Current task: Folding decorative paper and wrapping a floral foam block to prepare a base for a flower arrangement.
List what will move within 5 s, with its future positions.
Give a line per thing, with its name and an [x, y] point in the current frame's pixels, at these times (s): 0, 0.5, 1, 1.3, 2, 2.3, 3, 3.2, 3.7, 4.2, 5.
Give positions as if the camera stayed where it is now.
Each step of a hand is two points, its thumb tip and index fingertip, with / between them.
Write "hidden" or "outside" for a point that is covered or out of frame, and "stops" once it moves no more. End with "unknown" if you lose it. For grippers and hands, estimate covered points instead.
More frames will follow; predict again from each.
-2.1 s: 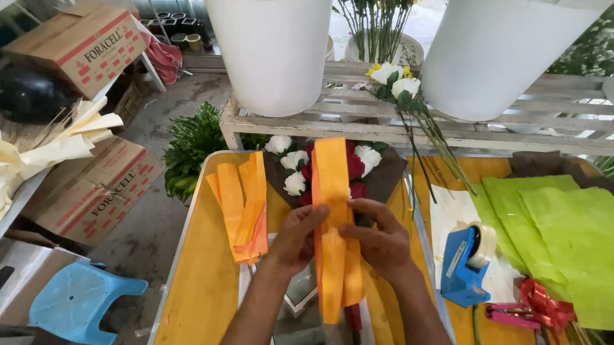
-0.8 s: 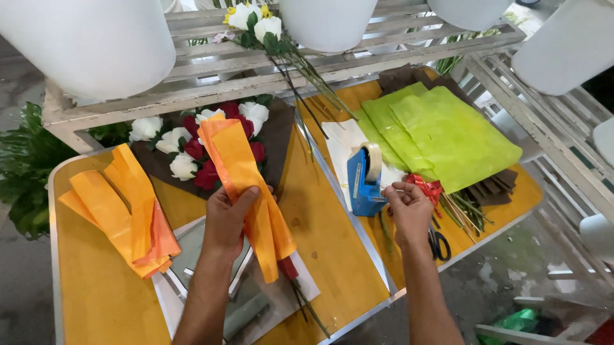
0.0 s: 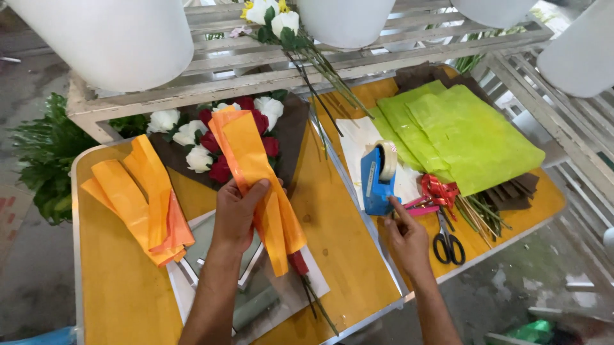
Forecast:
pleated orange paper strip: [257, 188] [266, 194] [251, 187] [257, 187] [256, 177] [254, 180] [253, 176] [253, 182] [256, 192] [246, 194] [186, 172]
left hand: [274, 179]/[269, 175] [276, 191]/[275, 188] [254, 189]/[259, 187] [258, 187]/[266, 183] [258, 186]/[267, 182] [263, 181]/[267, 185] [255, 179]/[259, 180] [270, 184]/[263, 175] [277, 189]/[265, 176] [241, 190]/[245, 158] [107, 209]/[80, 216]
right hand: [389, 223]/[391, 198] [297, 203]/[306, 141] [273, 189]/[272, 124] [275, 188]/[270, 128] [269, 185]/[276, 116] [264, 184]/[273, 120] [278, 182]/[275, 124] [279, 182]/[274, 123] [280, 193]/[280, 120] [274, 187]/[264, 166] [196, 179]/[198, 173]

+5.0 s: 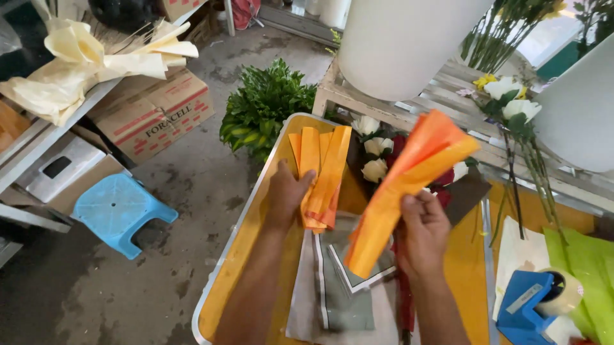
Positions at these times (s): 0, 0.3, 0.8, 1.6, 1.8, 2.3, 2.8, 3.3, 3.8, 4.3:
pleated orange paper strip: [403, 187] [338, 187] [339, 189] [323, 197] [325, 197] [337, 200] [310, 177] [305, 171] [312, 170] [349, 212]
fan of pleated orange paper: [319, 175] [317, 163] [312, 164] [304, 167] [309, 167] [324, 171] [288, 154] [284, 150] [297, 150] [339, 189]
bouquet of red and white roses: [422, 187] [422, 187] [422, 187] [422, 187] [422, 187] [422, 187] [422, 187] [422, 187] [414, 196] [428, 202]
left hand: [315, 170]/[290, 162] [321, 182]/[304, 173] [311, 180]/[306, 178] [325, 184]/[317, 178] [330, 186]/[322, 180] [345, 197]/[338, 188] [306, 174]/[300, 168] [301, 170]/[297, 159] [312, 171]/[315, 172] [346, 208]/[350, 207]
right hand: [409, 198]/[410, 193] [348, 184]/[364, 180] [341, 185]/[363, 178] [328, 198]/[342, 191] [331, 191]/[342, 189] [366, 167]/[348, 179] [381, 208]/[383, 196] [354, 292]/[355, 276] [395, 303]/[402, 288] [442, 312]/[445, 295]

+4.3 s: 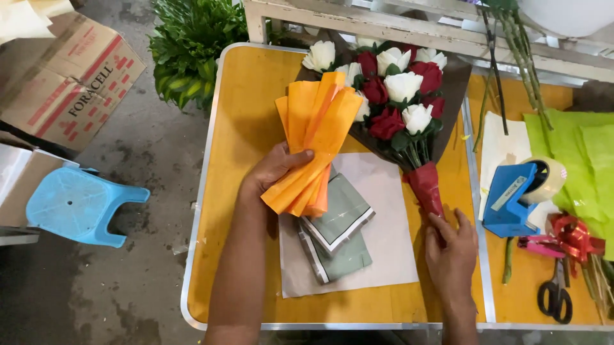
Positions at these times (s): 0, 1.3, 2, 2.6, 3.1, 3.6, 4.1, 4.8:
pleated orange paper strip: [318, 153] [284, 136] [310, 149] stops
fan of pleated orange paper: [300, 129] [254, 112] stops
bouquet of red and white roses: [403, 120] [420, 101] stops
gray-green wrapping sheet with white border: [338, 213] [363, 217] [448, 186] [500, 168] [485, 160] [487, 130] [496, 115] [443, 199]
left hand: [312, 152]/[318, 146] [277, 131]/[263, 107] [414, 152]/[402, 145] [458, 152]/[451, 110] [413, 140]/[408, 125] [346, 109]/[349, 114] [360, 129]/[367, 130] [390, 145]/[385, 129]
right hand: [430, 230]/[431, 213] [381, 233]/[381, 227] [446, 198]/[456, 184] [463, 132]/[481, 105] [473, 133]/[479, 120] [527, 138]/[530, 129] [524, 128]/[561, 114] [464, 166]/[493, 116]

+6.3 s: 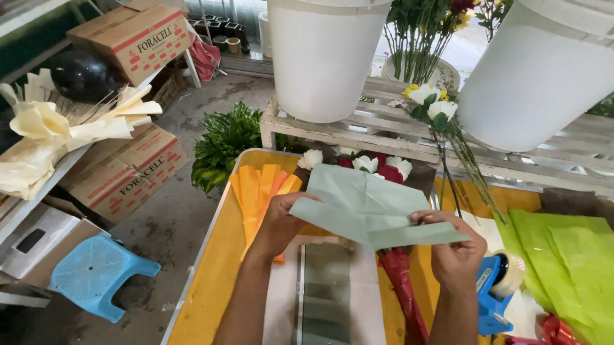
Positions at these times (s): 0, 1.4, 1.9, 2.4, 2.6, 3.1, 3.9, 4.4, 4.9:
gray-green wrapping sheet with white border: [369, 206] [380, 171] [374, 169] [389, 174] [402, 178] [387, 168] [372, 163] [370, 170] [375, 167]
left hand: [321, 212]/[326, 204] [318, 201]/[319, 178] [318, 192]/[317, 186] [333, 198]/[333, 209] [348, 206]/[349, 209] [333, 200]/[333, 194] [313, 192]/[302, 175] [324, 197]/[303, 160] [326, 201]/[331, 188]
right hand: [432, 227]/[425, 219] [430, 212]/[436, 205] [427, 212]/[433, 205] [443, 208]/[451, 212] [459, 207]/[463, 212] [434, 212]/[460, 191] [423, 216]/[446, 191] [411, 214]/[426, 195] [416, 215]/[423, 199]

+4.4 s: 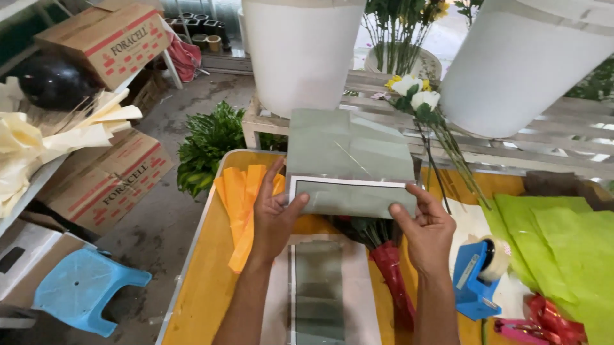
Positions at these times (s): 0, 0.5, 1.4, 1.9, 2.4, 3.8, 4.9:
gray-green wrapping sheet with white border: [351, 165] [357, 161] [353, 158] [367, 158] [366, 162] [349, 176] [359, 227]
left hand: [306, 196]/[282, 159] [309, 199]/[314, 186] [311, 207]/[305, 185] [329, 212]/[321, 189] [331, 200]/[326, 191] [310, 205]/[300, 169] [304, 199]/[295, 175]
right hand: [395, 206]/[410, 186] [400, 207]/[406, 191] [401, 205]/[408, 190] [357, 201]/[378, 185] [371, 195]/[381, 189] [403, 208]/[407, 193] [419, 200]/[421, 194]

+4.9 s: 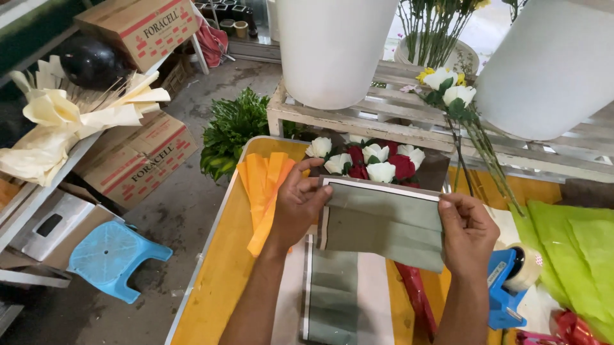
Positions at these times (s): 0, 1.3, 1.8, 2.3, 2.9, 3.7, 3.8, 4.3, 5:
gray-green wrapping sheet with white border: [382, 222] [374, 201] [381, 199] [380, 205] [384, 244] [387, 225] [385, 229] [377, 226] [372, 248]
left hand: [328, 190]/[320, 164] [330, 187]/[321, 168] [332, 192]/[323, 177] [334, 197]/[313, 155] [380, 223]/[377, 230] [379, 209]/[380, 213] [371, 207]/[374, 211] [361, 197]/[356, 217] [379, 221]/[378, 234]
right hand: [448, 200]/[450, 194] [423, 207]/[433, 206] [428, 198]/[427, 199] [432, 198]/[437, 193] [405, 210]/[431, 194] [383, 216]/[395, 202] [382, 215]/[390, 203] [379, 214]/[381, 214] [393, 234]/[407, 193]

